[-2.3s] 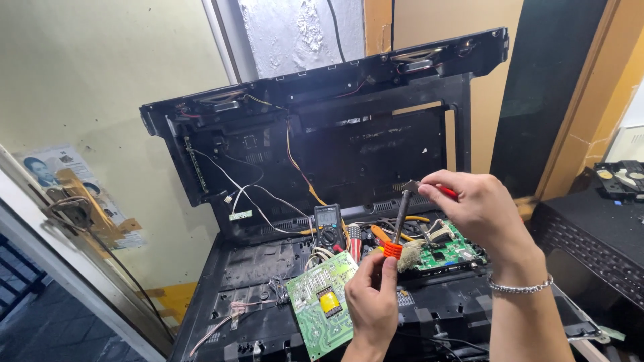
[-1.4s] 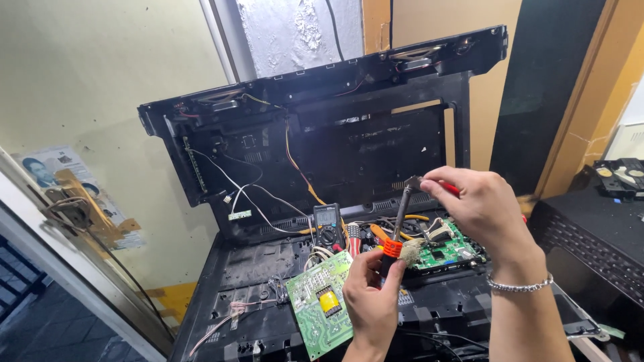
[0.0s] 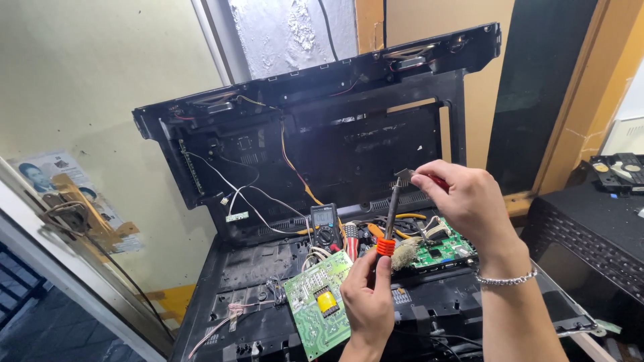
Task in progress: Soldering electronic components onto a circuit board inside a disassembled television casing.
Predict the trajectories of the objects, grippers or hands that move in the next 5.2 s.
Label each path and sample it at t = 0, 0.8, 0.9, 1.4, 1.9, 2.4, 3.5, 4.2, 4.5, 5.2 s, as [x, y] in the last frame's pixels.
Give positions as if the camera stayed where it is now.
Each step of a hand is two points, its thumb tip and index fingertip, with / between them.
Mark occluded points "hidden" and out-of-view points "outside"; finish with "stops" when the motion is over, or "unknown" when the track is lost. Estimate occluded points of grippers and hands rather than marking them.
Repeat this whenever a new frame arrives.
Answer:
orange soldering iron: [385, 247] [389, 251] [388, 252] [372, 246] [355, 240] [360, 237] [386, 225] [355, 238] [365, 226] [382, 246]
red utility knife: [442, 184] [439, 188] [439, 188] [461, 171] [460, 199] [476, 232] [477, 240] stops
thin solder wire: hidden hidden hidden hidden hidden hidden hidden [274, 270] [246, 242] [306, 255]
left hand: [387, 260]/[385, 247] [395, 262]/[402, 270] [399, 262]/[402, 267] [379, 255]/[391, 266] [364, 255]/[372, 248] [372, 252]/[378, 245] [380, 263]/[375, 255] [275, 273]/[274, 274] [253, 254]/[254, 250] [309, 263]/[307, 264]
right hand: [413, 183]/[415, 183] [410, 183]/[411, 183] [408, 186]/[410, 185] [436, 162]/[450, 161] [464, 191]/[466, 191] [468, 197]/[467, 198] [413, 243]/[407, 227] [370, 253]/[366, 237] [375, 232]/[375, 224] [398, 232]/[392, 239]

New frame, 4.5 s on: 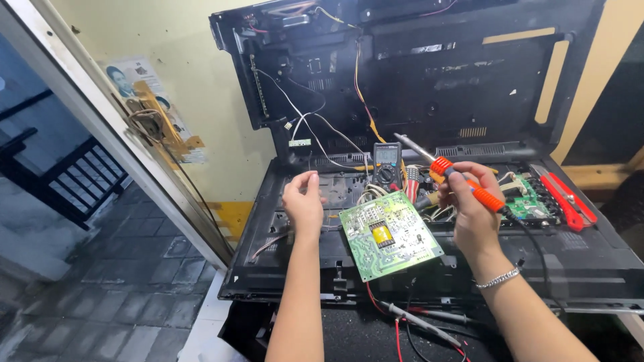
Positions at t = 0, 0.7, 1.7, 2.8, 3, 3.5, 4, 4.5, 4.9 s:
orange soldering iron: [442, 167] [452, 191] [449, 197] [455, 195] [453, 194] [448, 197] stops
thin solder wire: [310, 167] [368, 189] [377, 204] [374, 196] [374, 196] [377, 202] stops
left hand: [316, 180]/[317, 176] [371, 197]/[368, 198] [373, 200]/[369, 208] [366, 195]/[365, 198] [368, 196]/[366, 199] [372, 202]/[371, 205] stops
right hand: [452, 174]/[452, 166] [475, 179]/[464, 185] [468, 181]/[468, 200] [478, 178]/[470, 190] [477, 178]/[468, 189] [468, 181]/[461, 190] stops

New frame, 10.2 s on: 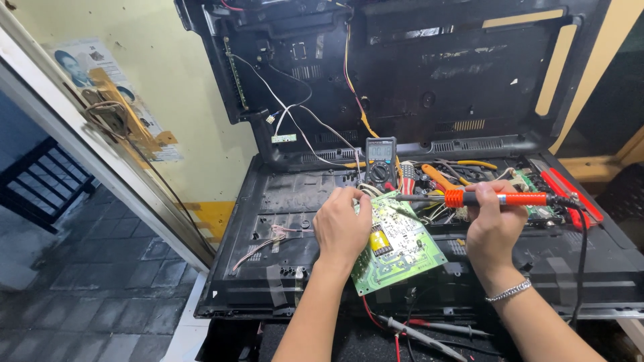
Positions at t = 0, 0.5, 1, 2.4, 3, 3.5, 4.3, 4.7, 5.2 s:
orange soldering iron: [455, 198] [456, 196] [448, 201] [470, 185] outside [463, 180] [462, 199] stops
thin solder wire: [372, 198] [366, 187] [375, 202] [368, 192] [367, 187] [372, 194] [382, 202] stops
left hand: [365, 200]/[364, 204] [360, 193]/[359, 199] [365, 204]/[362, 211] [363, 197]/[362, 200] [365, 193]/[366, 196] [369, 199]/[368, 201] [377, 208]/[375, 210] [382, 208]/[382, 208] [383, 209]/[382, 209]
right hand: [480, 182]/[469, 192] [481, 181]/[469, 189] [474, 187]/[463, 199] [503, 174]/[488, 179] outside [475, 177]/[474, 172] [477, 183]/[472, 194] [481, 185]/[478, 195] [479, 189]/[478, 200]

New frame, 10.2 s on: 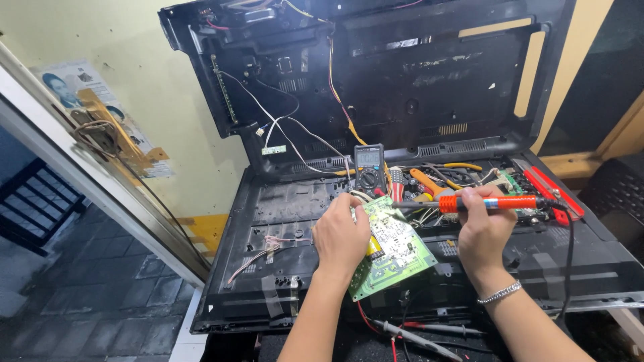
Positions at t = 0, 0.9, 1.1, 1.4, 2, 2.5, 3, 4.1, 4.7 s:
orange soldering iron: [449, 204] [446, 198] [443, 194] [441, 189] [468, 166] [591, 163] [432, 175] [429, 181] [427, 181]
thin solder wire: [364, 204] [368, 201] [369, 201] [367, 201] [366, 198] [367, 198] [393, 205] [410, 213] [411, 211]
left hand: [359, 212]/[359, 210] [365, 210]/[362, 210] [365, 208]/[363, 210] [367, 209]/[363, 210] [362, 204]/[359, 212] [365, 202]/[363, 211] [389, 214]/[388, 215] [407, 222]/[408, 218] [409, 222]/[410, 218]
right hand: [462, 189]/[461, 200] [462, 184]/[454, 194] [469, 185]/[452, 189] [462, 187]/[448, 182] [483, 186]/[478, 167] [572, 164]/[585, 147] [417, 207]/[419, 182] [418, 210]/[418, 186] [422, 211]/[418, 187]

